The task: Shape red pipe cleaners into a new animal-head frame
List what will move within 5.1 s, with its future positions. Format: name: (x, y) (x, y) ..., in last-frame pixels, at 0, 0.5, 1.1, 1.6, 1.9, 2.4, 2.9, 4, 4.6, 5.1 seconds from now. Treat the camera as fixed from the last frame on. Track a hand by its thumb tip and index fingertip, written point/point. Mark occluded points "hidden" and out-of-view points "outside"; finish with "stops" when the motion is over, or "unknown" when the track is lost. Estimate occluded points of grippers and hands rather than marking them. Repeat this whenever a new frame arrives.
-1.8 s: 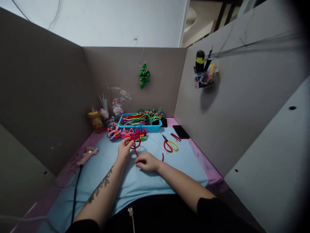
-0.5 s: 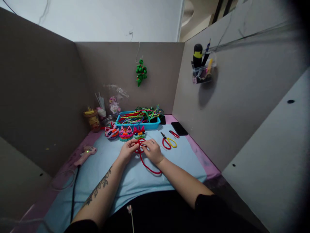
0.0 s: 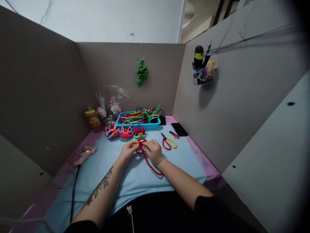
red pipe cleaner frame: (141, 146) (141, 146) (142, 147) (142, 147) (137, 144) (131, 141) (137, 144) (141, 145) (140, 144) (142, 140)
left hand: (140, 145)/(139, 144) (141, 146)/(140, 145) (142, 147)/(140, 146) (142, 147)/(140, 146) (135, 141)/(133, 141) (129, 139)/(125, 139) (137, 143)/(134, 141) (141, 147)/(140, 147) (140, 146)/(137, 142) (137, 143)/(136, 139)
right hand: (145, 146)/(141, 144) (144, 145)/(141, 145) (145, 145)/(143, 145) (144, 146)/(143, 146) (138, 159)/(137, 154) (145, 155)/(141, 156) (139, 146)/(140, 145) (144, 145)/(142, 146) (143, 145)/(142, 146) (147, 141)/(145, 143)

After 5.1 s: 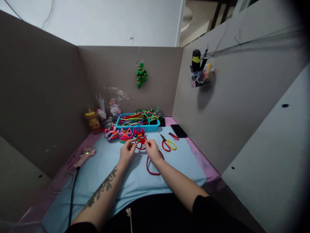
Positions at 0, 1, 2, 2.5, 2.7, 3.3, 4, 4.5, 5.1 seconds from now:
left hand: (137, 145)/(135, 141) (139, 148)/(138, 142) (138, 146)/(137, 143) (139, 145)/(136, 142) (139, 145)/(135, 142) (139, 146)/(141, 144) (137, 146)/(138, 145) (141, 149)/(140, 146) (140, 149)/(140, 145)
right hand: (147, 143)/(145, 144) (142, 147)/(141, 147) stops

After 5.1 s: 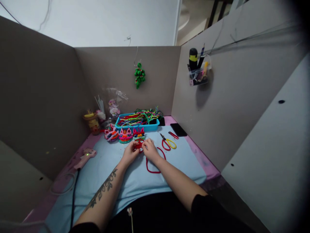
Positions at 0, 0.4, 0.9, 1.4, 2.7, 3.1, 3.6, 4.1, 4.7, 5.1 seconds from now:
left hand: (140, 149)/(140, 145) (140, 147)/(139, 144) (139, 146)/(139, 145) (139, 148)/(139, 146) (138, 145)/(137, 142) (139, 146)/(136, 143) (137, 145)/(134, 140) (139, 145)/(139, 140) (138, 145)/(139, 142) (138, 145)/(137, 142)

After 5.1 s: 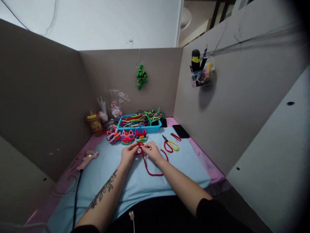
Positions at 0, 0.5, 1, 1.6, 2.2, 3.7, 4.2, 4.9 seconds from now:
red pipe cleaner frame: (140, 147) (132, 144) (126, 145) (133, 144) (139, 146) stops
left hand: (140, 146)/(139, 143) (128, 142)/(126, 139) (118, 141)/(115, 140) (128, 141)/(126, 138) (135, 144)/(135, 141) stops
right hand: (143, 147)/(143, 149) (157, 139)/(157, 142) (153, 145)/(150, 145) (161, 136)/(158, 135) (149, 141)/(146, 140) (151, 143)/(151, 141) (149, 142)/(149, 143) (144, 148)/(144, 144)

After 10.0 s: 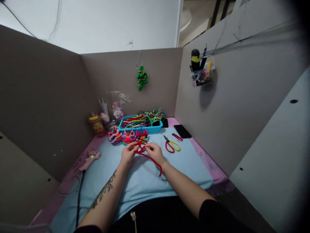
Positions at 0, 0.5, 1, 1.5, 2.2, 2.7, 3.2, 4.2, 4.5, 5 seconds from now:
right hand: (145, 147)/(144, 148) (145, 150)/(142, 146) (146, 147)/(144, 147) (147, 147)/(145, 146) (144, 149)/(142, 148) (136, 162)/(134, 162) (141, 149)/(138, 149) (145, 151)/(143, 149) (145, 149)/(144, 149) (148, 147)/(145, 148)

